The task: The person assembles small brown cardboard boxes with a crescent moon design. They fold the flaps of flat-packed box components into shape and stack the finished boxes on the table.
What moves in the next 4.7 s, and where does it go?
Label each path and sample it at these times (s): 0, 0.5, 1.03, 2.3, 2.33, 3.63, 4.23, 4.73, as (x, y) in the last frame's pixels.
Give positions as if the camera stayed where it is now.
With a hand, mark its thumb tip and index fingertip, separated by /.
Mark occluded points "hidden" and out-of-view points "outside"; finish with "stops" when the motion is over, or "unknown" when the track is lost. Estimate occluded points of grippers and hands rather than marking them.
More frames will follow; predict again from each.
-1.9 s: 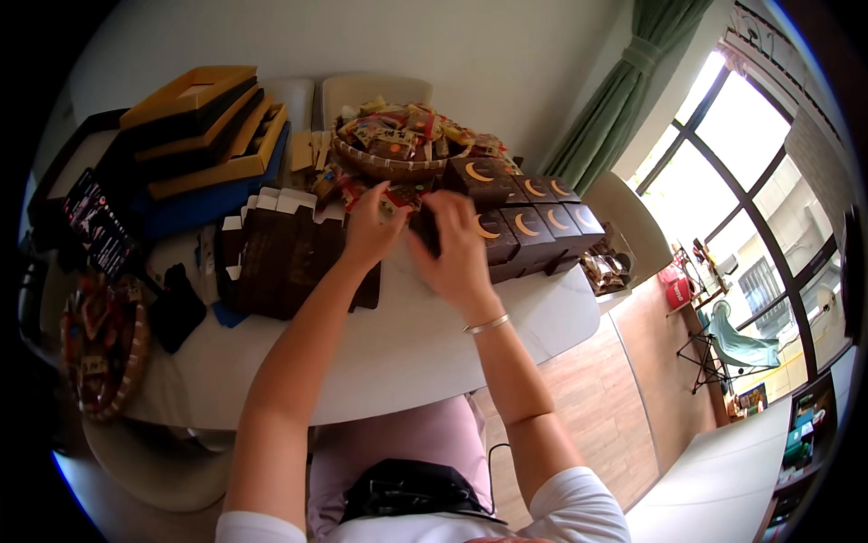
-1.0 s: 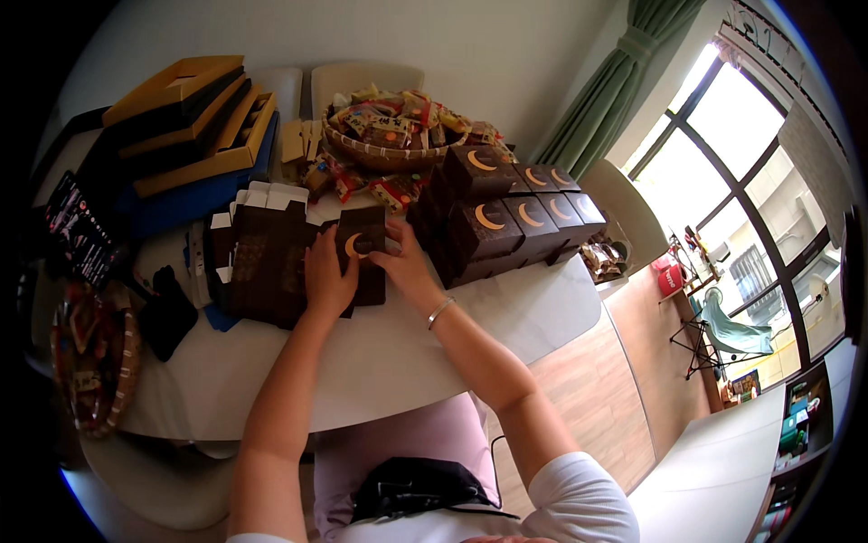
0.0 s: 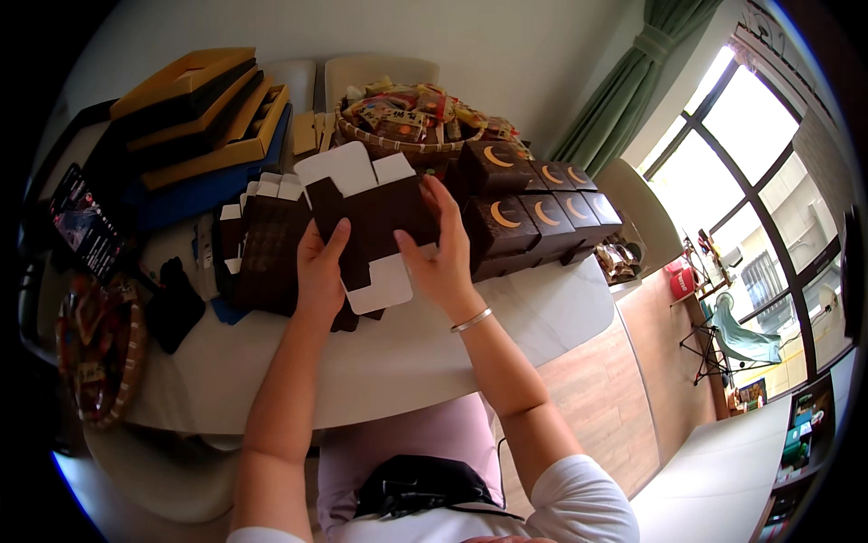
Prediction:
brown crescent moon cardboard box: (374, 225) (364, 223) (389, 248) (395, 252) (396, 251) (392, 252) stops
left hand: (343, 221)/(347, 205) (370, 229)/(349, 200) (400, 260)/(375, 220) (404, 255)/(367, 210) (408, 260)/(368, 209) (416, 279)/(374, 214) (415, 281)/(381, 218) (412, 277)/(368, 201)
right hand: (402, 231)/(429, 179) (388, 243)/(401, 195) (437, 240)/(409, 207) (427, 215)/(418, 204) (428, 215)/(420, 204) (416, 219)/(412, 200) (422, 218)/(410, 202) (412, 224)/(402, 208)

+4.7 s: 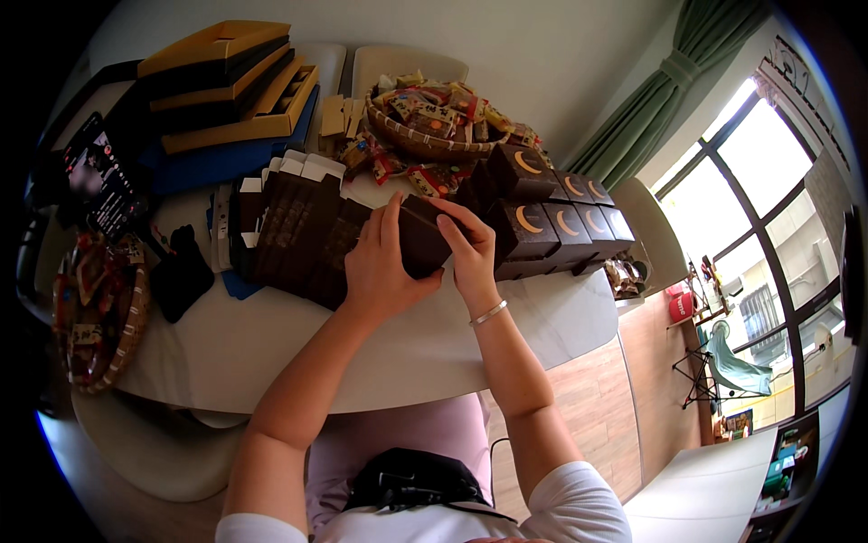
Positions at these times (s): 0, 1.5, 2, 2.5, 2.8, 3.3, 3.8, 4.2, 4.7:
brown crescent moon cardboard box: (420, 238) (426, 246) (431, 198) (416, 213) (432, 233) (432, 241) (426, 244) (426, 243) (420, 239)
left hand: (432, 271)/(398, 190) (427, 275)/(422, 201) (409, 221)/(392, 190) (397, 214)/(373, 179) (413, 227)/(402, 190) (408, 228)/(411, 212) (441, 276)/(413, 205) (432, 275)/(411, 210) (430, 268)/(403, 202)
right hand: (439, 218)/(430, 201) (427, 240)/(432, 196) (440, 223)/(458, 187) (442, 220)/(477, 173) (450, 217)/(464, 181) (473, 211)/(473, 192) (454, 214)/(445, 201) (475, 210)/(445, 198) (439, 221)/(431, 202)

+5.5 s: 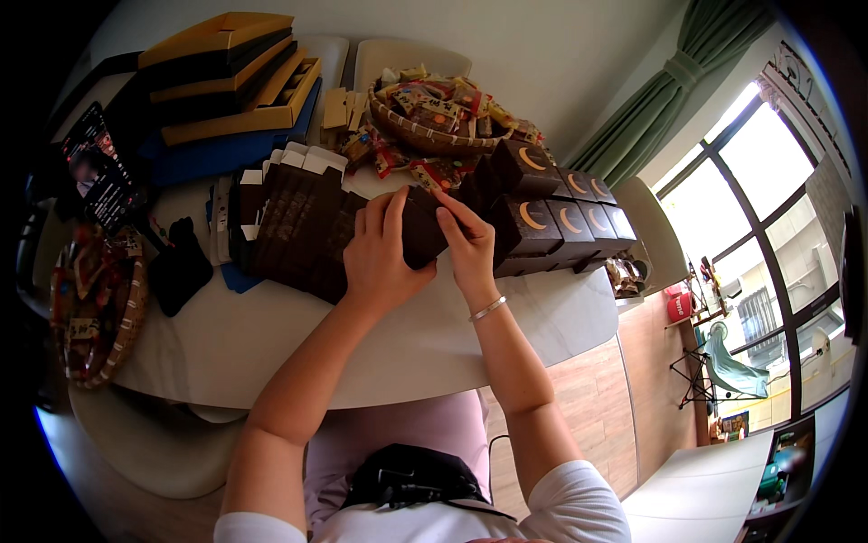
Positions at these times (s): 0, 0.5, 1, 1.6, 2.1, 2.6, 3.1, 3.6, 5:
brown crescent moon cardboard box: (420, 228) (421, 227) (427, 234) (439, 246) (436, 250) (425, 239) (425, 242) (433, 250) (436, 252)
left hand: (424, 257)/(406, 188) (428, 253)/(408, 180) (430, 235)/(411, 187) (441, 243)/(434, 197) (442, 256)/(437, 199) (405, 212)/(399, 186) (405, 211)/(412, 197) (424, 224)/(427, 198) (431, 228)/(422, 208)
right hand: (439, 210)/(434, 192) (422, 222)/(427, 191) (450, 209)/(445, 189) (450, 214)/(444, 199) (443, 218)/(442, 204) (440, 215)/(435, 197) (443, 213)/(435, 201) (456, 214)/(449, 203) (481, 201)/(450, 202)

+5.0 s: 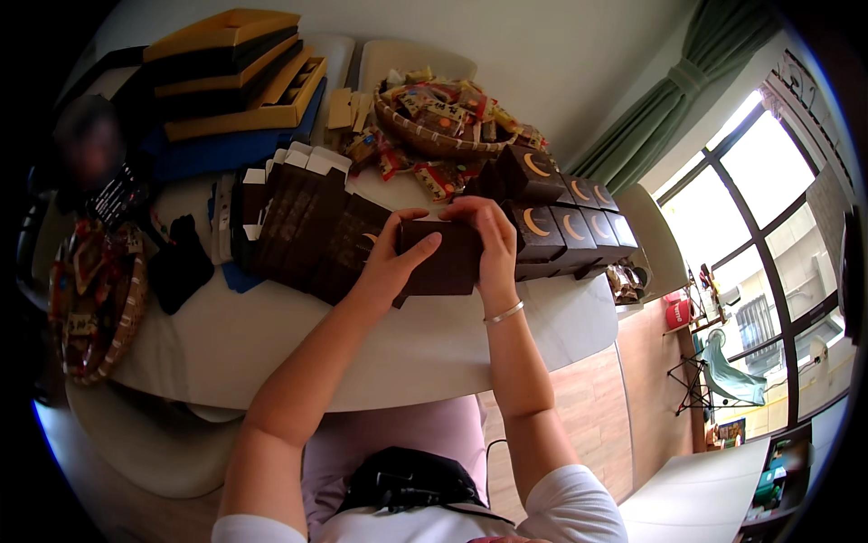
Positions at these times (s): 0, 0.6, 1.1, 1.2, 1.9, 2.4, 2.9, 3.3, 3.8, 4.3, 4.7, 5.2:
brown crescent moon cardboard box: (439, 257) (442, 269) (442, 268) (439, 240) (453, 243) (479, 317) (609, 217) (601, 199) (590, 194) (567, 176) stops
left hand: (435, 232)/(426, 212) (451, 248)/(438, 234) (452, 251)/(430, 221) (448, 247)/(418, 205) (428, 242)/(416, 202) (469, 293)/(476, 256) (554, 185)/(552, 165) (539, 198)/(540, 168) (536, 207)/(545, 173) (510, 180)/(511, 142) (378, 205)/(374, 184) (375, 230)/(371, 211)
right hand: (485, 206)/(454, 207) (481, 202)/(435, 236) (486, 202)/(445, 214) (491, 199)/(452, 198) (473, 225)/(466, 204) (487, 358)/(514, 288) (597, 256)/(627, 223) (561, 202)/(590, 184) (555, 209)/(575, 182) (583, 194)/(594, 174) (430, 229)/(438, 211) (401, 243)/(416, 230)

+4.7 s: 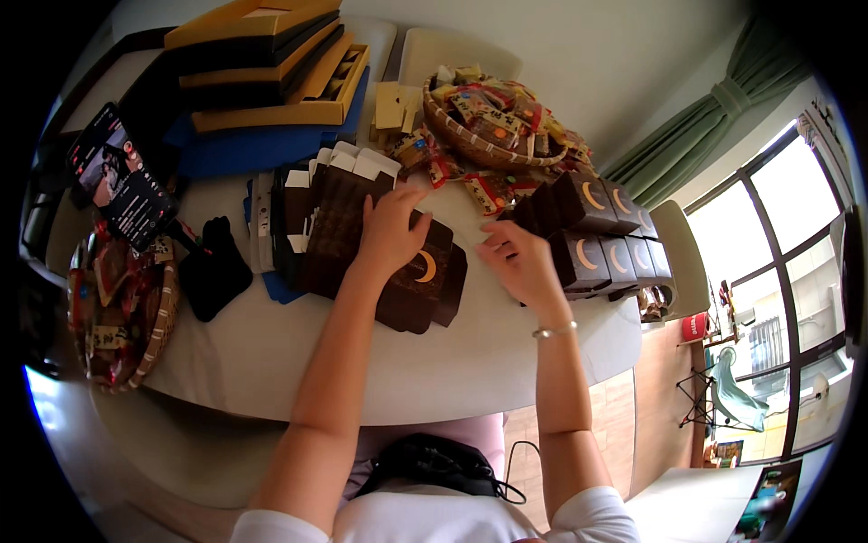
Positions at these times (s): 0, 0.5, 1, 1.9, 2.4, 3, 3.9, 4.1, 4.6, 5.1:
brown crescent moon cardboard box: (418, 269) (410, 271) (452, 241) (496, 247) (496, 242) (478, 250) (501, 270) (505, 274) (515, 283) (512, 291)
left hand: (428, 217)/(424, 194) (421, 240)/(417, 219) (425, 213)/(406, 182) (447, 229)/(449, 225) (441, 225)/(442, 222) (444, 225)/(450, 216) (497, 273)/(476, 228) (498, 285)/(482, 235) (503, 287)/(485, 232) (498, 283)/(491, 240)
right hand: (483, 252)/(490, 233) (447, 255)/(461, 241) (484, 220)/(492, 202) (545, 220)/(532, 236) (550, 218)/(529, 238) (523, 236)/(517, 218) (533, 228)/(503, 207) (531, 230)/(504, 222) (525, 239)/(515, 238) (527, 232)/(513, 232)

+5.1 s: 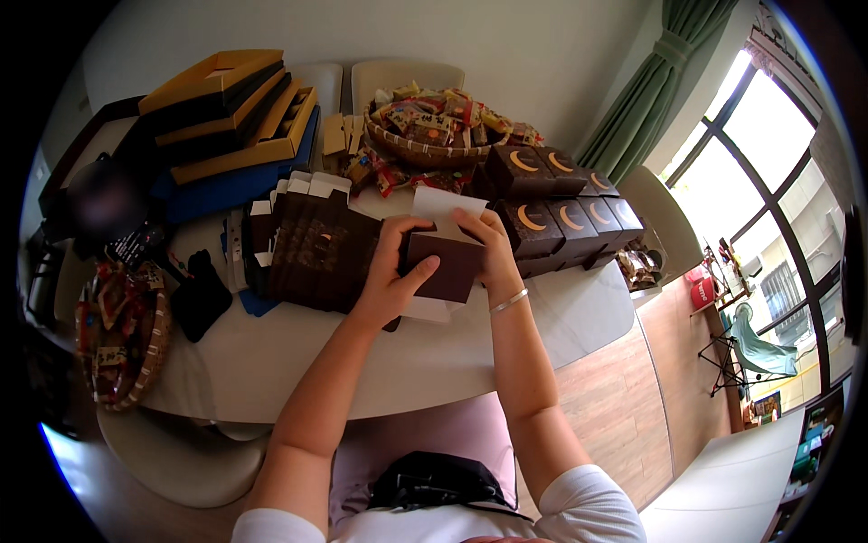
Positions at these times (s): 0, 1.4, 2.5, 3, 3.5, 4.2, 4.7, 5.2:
brown crescent moon cardboard box: (443, 257) (435, 237) (420, 233) (419, 234) (416, 236) (424, 246) (418, 226) (403, 208)
left hand: (438, 258)/(425, 220) (437, 272)/(416, 210) (429, 264)/(395, 191) (426, 260)/(400, 192) (430, 258)/(403, 196) (429, 277)/(425, 212) (435, 265)/(393, 198) (405, 234)/(396, 208)
right hand: (462, 207)/(449, 211) (502, 191)/(446, 185) (434, 219)/(424, 195) (431, 221)/(420, 197) (415, 238)/(412, 203) (419, 249)/(418, 201) (445, 209)/(444, 188) (428, 229)/(435, 193)

